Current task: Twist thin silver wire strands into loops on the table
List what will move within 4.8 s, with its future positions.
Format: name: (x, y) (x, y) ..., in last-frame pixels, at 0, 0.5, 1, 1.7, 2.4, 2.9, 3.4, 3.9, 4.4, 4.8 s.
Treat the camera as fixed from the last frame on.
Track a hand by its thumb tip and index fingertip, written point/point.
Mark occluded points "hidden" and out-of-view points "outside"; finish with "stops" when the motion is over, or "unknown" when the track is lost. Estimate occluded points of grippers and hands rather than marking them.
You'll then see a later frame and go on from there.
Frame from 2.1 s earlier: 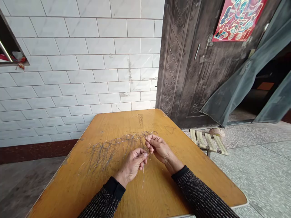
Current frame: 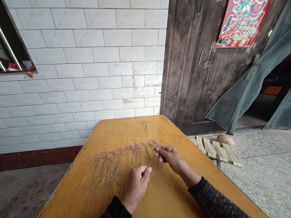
thin silver wire strand: (157, 143) (146, 128) (145, 126) hidden hidden hidden hidden hidden hidden hidden
thin silver wire strand: hidden hidden hidden (169, 146) (173, 145) (176, 148) (155, 173) (156, 172) (160, 173) (166, 176)
left hand: (151, 168)/(148, 181) (162, 187)/(159, 193) unknown
right hand: (154, 147)/(155, 152) (147, 126)/(147, 127) (149, 125)/(150, 125) (169, 143)/(167, 145) (175, 146)/(173, 146) (173, 142)/(173, 146) (152, 165)/(156, 169) (155, 167)/(152, 163) (156, 162)/(154, 164) (161, 166)/(157, 168)

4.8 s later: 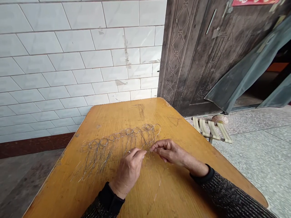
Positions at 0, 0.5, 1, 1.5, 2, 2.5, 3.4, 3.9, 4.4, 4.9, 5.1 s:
thin silver wire strand: (160, 161) (168, 164) (166, 163) (163, 169) (154, 168) (162, 168) (157, 165) (156, 167) (148, 171) (153, 170) (154, 160)
left hand: (141, 157)/(148, 154) (142, 157)/(145, 159) (137, 152)/(140, 151) (144, 157)/(143, 163) (137, 151)/(138, 151) (137, 153)/(141, 154) (134, 153)/(140, 153) (136, 151)/(142, 148) (133, 149)/(139, 149) (143, 155)/(146, 156) (137, 152)/(143, 148)
right hand: (155, 151)/(151, 153) (157, 153)/(153, 155) (156, 151)/(153, 152) (152, 157)/(149, 160) (147, 154)/(146, 160) (151, 156)/(148, 159) (147, 159)/(148, 165) (147, 158)/(146, 164) (142, 169)/(149, 180) (144, 158)/(150, 165) (148, 149)/(151, 155)

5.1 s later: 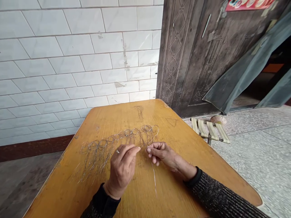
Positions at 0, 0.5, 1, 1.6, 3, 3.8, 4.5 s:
thin silver wire strand: (151, 160) (151, 149) (160, 157) (163, 157) (159, 162) (160, 164) (161, 166)
left hand: (135, 153)/(141, 149) (154, 164)/(155, 169) (160, 172)/(161, 179) (169, 182)/(169, 191) (162, 172)/(162, 178) (138, 148)/(138, 147) (135, 146)/(136, 151)
right hand: (146, 149)/(148, 156) (153, 143)/(149, 146) (154, 141)/(152, 146) (156, 139)/(154, 143) (150, 143)/(148, 148) (149, 145)/(148, 151) (148, 148)/(147, 154)

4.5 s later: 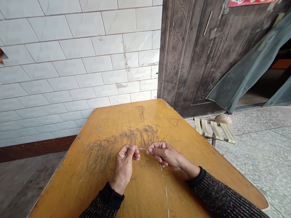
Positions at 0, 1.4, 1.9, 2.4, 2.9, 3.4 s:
thin silver wire strand: (161, 166) (161, 164) (155, 156) (156, 156) (154, 153) (157, 153)
left hand: (135, 146)/(136, 151) (120, 141)/(121, 145) (133, 144)/(133, 148) (127, 141)/(129, 143) (149, 156)/(151, 159) (158, 171)/(157, 177)
right hand: (149, 148)/(148, 154) (150, 145)/(151, 151) (151, 141)/(147, 150) (150, 145)/(148, 150) (154, 138)/(151, 142) (156, 137)/(153, 141)

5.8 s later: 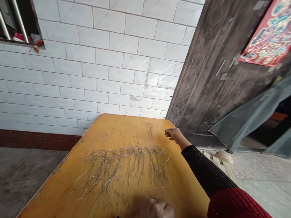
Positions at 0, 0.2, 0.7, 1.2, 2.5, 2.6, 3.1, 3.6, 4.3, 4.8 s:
thin silver wire strand: (172, 155) (172, 155) (172, 155) (173, 155) (172, 160) (173, 160) (179, 162) (181, 160) (191, 153) (189, 189)
right hand: (164, 130)/(164, 131) (173, 144)/(174, 146) (170, 151)/(169, 149) (170, 153)/(169, 149) (168, 159)/(169, 163) (169, 159)/(171, 163) (174, 155)/(176, 159) (181, 154)/(181, 157) (189, 151)/(189, 154) (170, 169)/(168, 171)

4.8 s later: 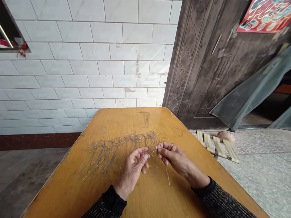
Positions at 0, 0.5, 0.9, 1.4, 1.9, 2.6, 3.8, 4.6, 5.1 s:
thin silver wire strand: (162, 159) (158, 158) (156, 163) (160, 168) (175, 173) (179, 174) (188, 169) (181, 175) (181, 177)
left hand: (147, 154)/(147, 150) (155, 165)/(155, 161) (143, 151)/(143, 154) (146, 155)/(146, 158) (146, 160)/(150, 158) (142, 154)/(140, 161) (132, 151)/(133, 154) (146, 159)/(148, 160) (143, 156)/(144, 160)

